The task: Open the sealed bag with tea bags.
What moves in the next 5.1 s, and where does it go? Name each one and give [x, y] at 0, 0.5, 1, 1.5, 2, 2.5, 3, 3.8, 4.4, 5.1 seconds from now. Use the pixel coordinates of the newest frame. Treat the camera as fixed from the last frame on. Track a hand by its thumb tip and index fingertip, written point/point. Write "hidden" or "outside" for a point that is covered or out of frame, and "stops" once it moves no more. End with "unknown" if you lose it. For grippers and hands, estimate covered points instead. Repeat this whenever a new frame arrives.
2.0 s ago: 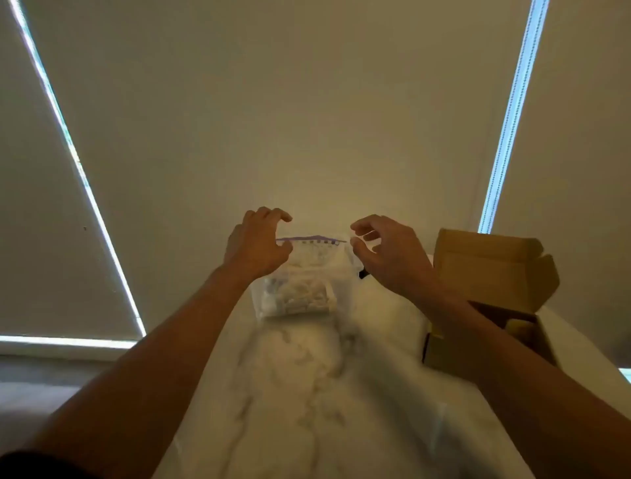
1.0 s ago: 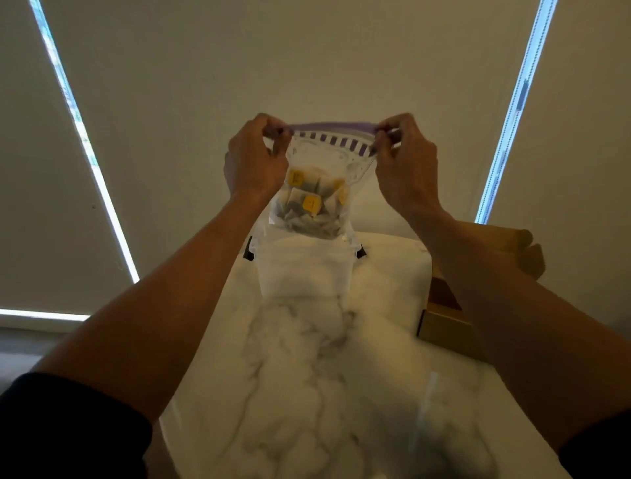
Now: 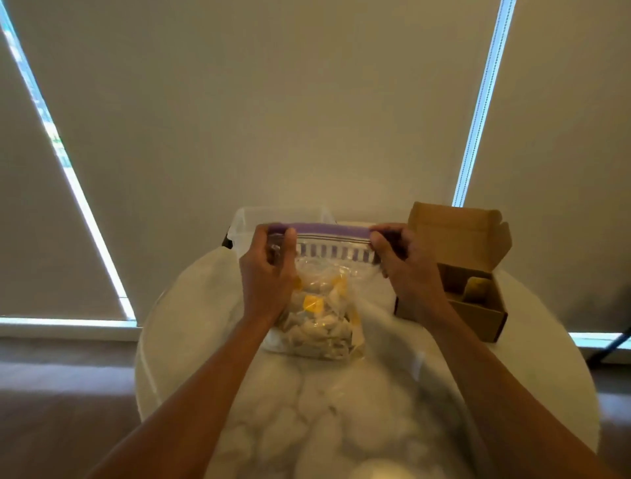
clear zip bag with purple seal: [317, 292] [318, 294] [322, 292] [344, 299] [344, 298] [342, 299] [344, 304] [340, 303] [330, 286] [326, 280]
left hand: [288, 229]/[287, 229] [292, 238]/[286, 235] [313, 254]/[305, 236] [349, 247]/[340, 236] [339, 243]/[342, 266] [337, 250]/[345, 270] [356, 250]/[354, 285] [338, 249]/[350, 271] [308, 216]/[308, 252] [286, 213]/[284, 226]
right hand: [376, 237]/[372, 231] [364, 252]/[361, 249] [374, 262]/[368, 263] [370, 248]/[363, 251] [361, 254]/[348, 257] [359, 261]/[355, 270] [354, 253]/[330, 267] [351, 254]/[334, 264] [353, 234]/[362, 234] [370, 232]/[379, 221]

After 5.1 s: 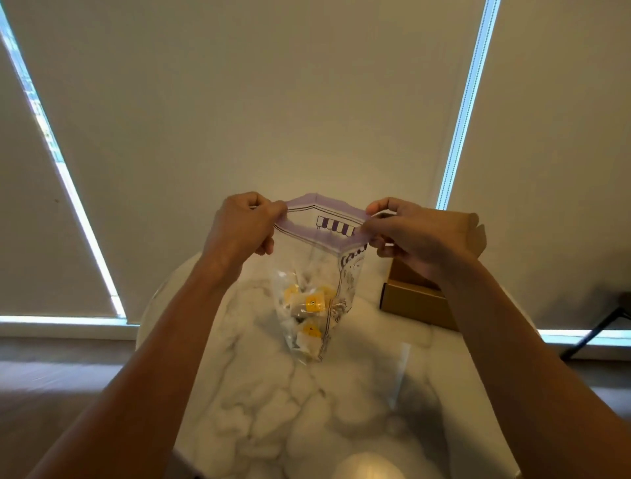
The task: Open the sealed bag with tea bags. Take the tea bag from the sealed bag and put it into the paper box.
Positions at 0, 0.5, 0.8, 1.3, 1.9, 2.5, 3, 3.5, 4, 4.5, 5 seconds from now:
clear zip bag with purple seal: [317, 275] [322, 275] [327, 275] [324, 279] [305, 308] [312, 312] [301, 309] [311, 312] [314, 316] [317, 333] [321, 332]
left hand: [281, 213]/[279, 225] [288, 207]/[282, 225] [344, 328]/[302, 273] [286, 341]/[294, 264] [263, 319]/[273, 269] [294, 252]/[308, 272] [259, 271]/[278, 267] [275, 272]/[274, 262] [282, 351]/[298, 293] [256, 347]/[275, 288] [267, 353]/[319, 283]
right hand: [357, 232]/[366, 222] [358, 218]/[360, 231] [369, 218]/[373, 225] [375, 246]/[377, 243] [360, 298]/[349, 275] [352, 296]/[353, 273] [355, 290]/[351, 266] [352, 295]/[347, 279] [350, 314]/[341, 276] [341, 332]/[345, 281] [353, 350]/[345, 287]

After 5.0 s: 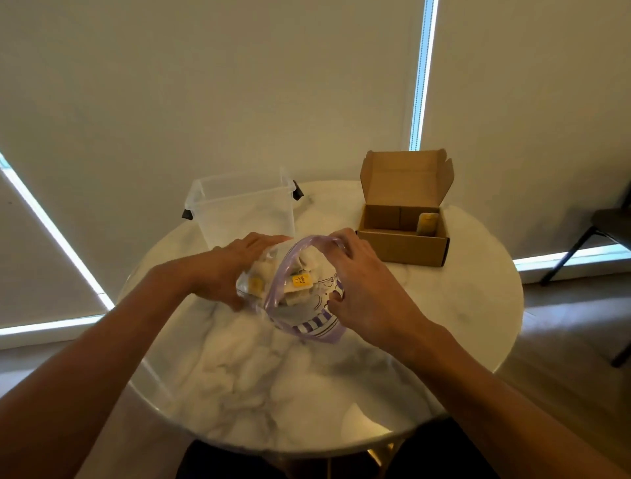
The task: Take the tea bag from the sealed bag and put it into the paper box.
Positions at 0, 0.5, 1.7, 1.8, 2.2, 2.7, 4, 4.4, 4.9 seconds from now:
clear zip bag with purple seal: [294, 286] [279, 279] [274, 305] [277, 299] [290, 267] [275, 278] [276, 263] [278, 274] [283, 275]
tea bag with yellow tag: hidden hidden hidden hidden hidden [290, 264] [307, 253] [300, 257] [337, 228]
left hand: [247, 316]/[287, 240] [219, 287]/[254, 226] [310, 278]/[319, 245] [300, 278]/[305, 254] [323, 278]/[316, 236] [248, 265]/[266, 257] [261, 233]/[275, 226] [257, 235]/[262, 243] [260, 237]/[265, 246]
right hand: [326, 297]/[309, 236] [324, 292]/[317, 237] [281, 323]/[283, 304] [295, 314]/[294, 295] [308, 253]/[306, 237] [302, 273]/[303, 252] [313, 253]/[317, 228] [312, 249]/[313, 243] [354, 217]/[351, 207]

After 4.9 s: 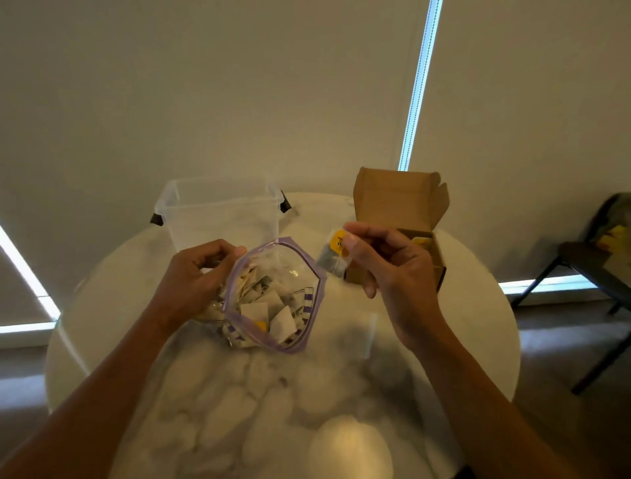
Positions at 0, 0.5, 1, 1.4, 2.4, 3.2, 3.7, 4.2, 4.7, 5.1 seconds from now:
tea bag with yellow tag: [336, 253] [396, 251] [409, 246] [418, 261] hidden [415, 257] [415, 257] hidden hidden hidden
tea bag with yellow tag: hidden hidden hidden hidden hidden [276, 297] [400, 223] [414, 254] stops
right hand: [353, 240]/[351, 229] [404, 244]/[399, 240] [422, 233]/[414, 228] [423, 244]/[414, 243] [331, 284]/[322, 266] [287, 282]/[281, 276] [410, 216]/[407, 210] [416, 240]/[414, 239] [419, 244]/[416, 237] [312, 271]/[308, 259]

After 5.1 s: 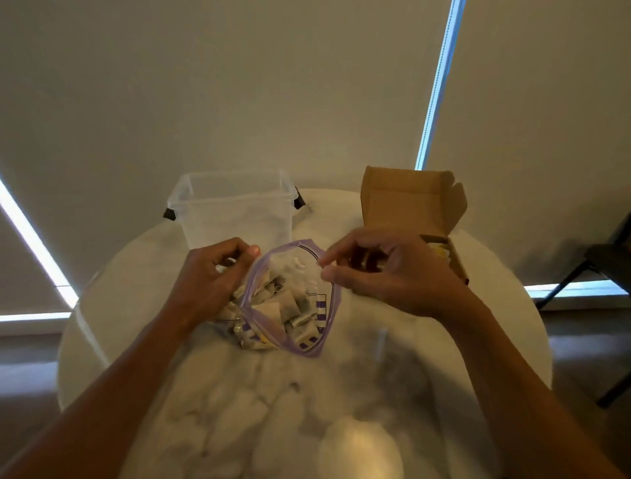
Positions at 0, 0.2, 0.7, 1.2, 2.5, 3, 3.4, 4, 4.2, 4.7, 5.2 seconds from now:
clear zip bag with purple seal: [282, 300] [267, 302] [262, 303] [281, 302] [282, 300] [283, 301] [282, 300] [283, 300] [282, 300] [282, 300] [265, 300]
tea bag with yellow tag: hidden hidden hidden [311, 279] [372, 230] [429, 262] [440, 259] [433, 262] [432, 264] [426, 267] [426, 267]
right hand: [329, 272]/[325, 259] [288, 314]/[277, 307] [287, 331]/[268, 314] [311, 275]/[307, 253] [380, 226]/[375, 217] [428, 251]/[430, 243] [442, 251]/[438, 247] [431, 254]/[435, 251] [422, 253]/[437, 246] [411, 244]/[431, 243] [276, 320]/[261, 301]

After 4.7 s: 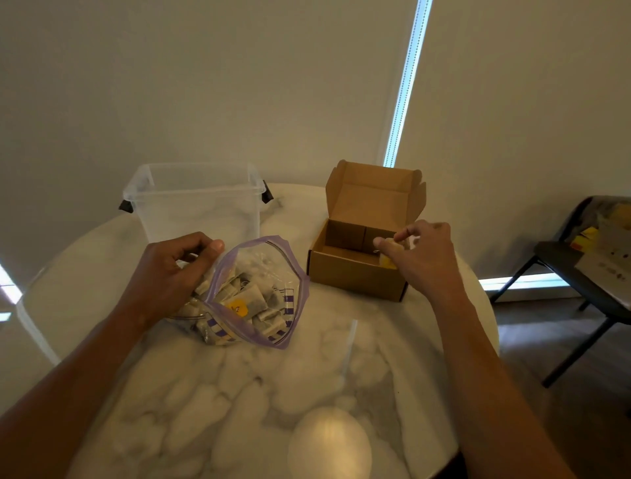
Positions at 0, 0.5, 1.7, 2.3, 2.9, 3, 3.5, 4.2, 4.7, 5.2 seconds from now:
clear zip bag with purple seal: [248, 294] [231, 294] [244, 297] [246, 296] stops
tea bag with yellow tag: hidden hidden [290, 265] [282, 279] [289, 272] [311, 252] [392, 250] [393, 252] [393, 252] [388, 256]
right hand: [376, 238]/[396, 237] [241, 314]/[226, 295] [289, 258]/[275, 256] [281, 275]/[280, 264] [289, 258]/[292, 255] [314, 241]/[316, 230] [397, 231]/[397, 233] [391, 245]/[395, 248] [381, 249]/[398, 249] [381, 244]/[397, 252]

